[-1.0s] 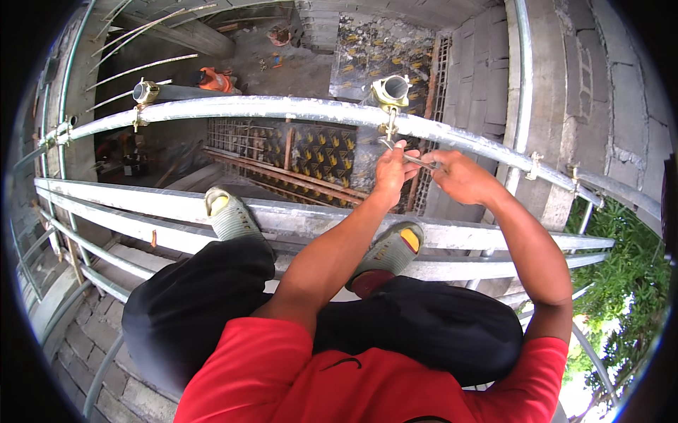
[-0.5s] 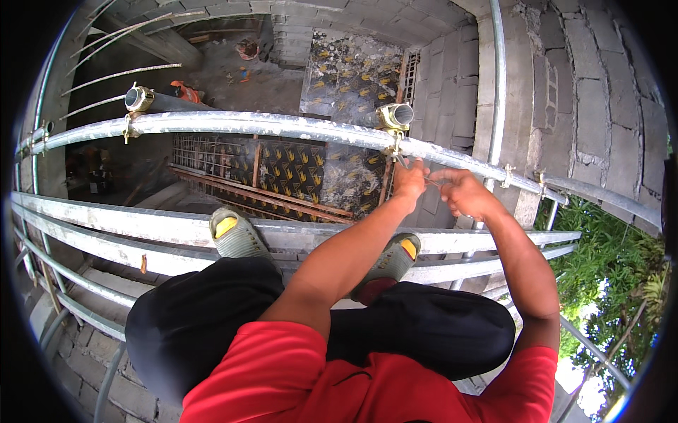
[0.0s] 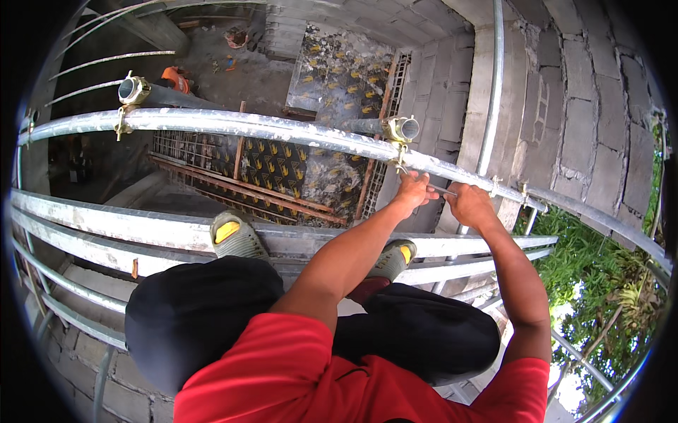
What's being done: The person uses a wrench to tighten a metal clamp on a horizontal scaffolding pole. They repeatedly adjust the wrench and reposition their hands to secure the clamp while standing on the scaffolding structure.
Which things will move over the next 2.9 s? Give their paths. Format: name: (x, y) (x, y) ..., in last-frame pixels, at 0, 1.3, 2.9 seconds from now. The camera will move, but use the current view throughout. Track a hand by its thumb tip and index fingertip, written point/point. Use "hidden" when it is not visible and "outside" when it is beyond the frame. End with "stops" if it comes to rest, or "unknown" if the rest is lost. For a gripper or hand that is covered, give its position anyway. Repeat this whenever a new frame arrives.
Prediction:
metal wrench: (434, 188) (391, 187) (430, 180)
left hand: (426, 174)/(419, 177) (337, 159)/(325, 138) (352, 158)/(344, 134)
right hand: (447, 197)/(451, 191) (405, 192)/(411, 190) (443, 192)/(444, 183)

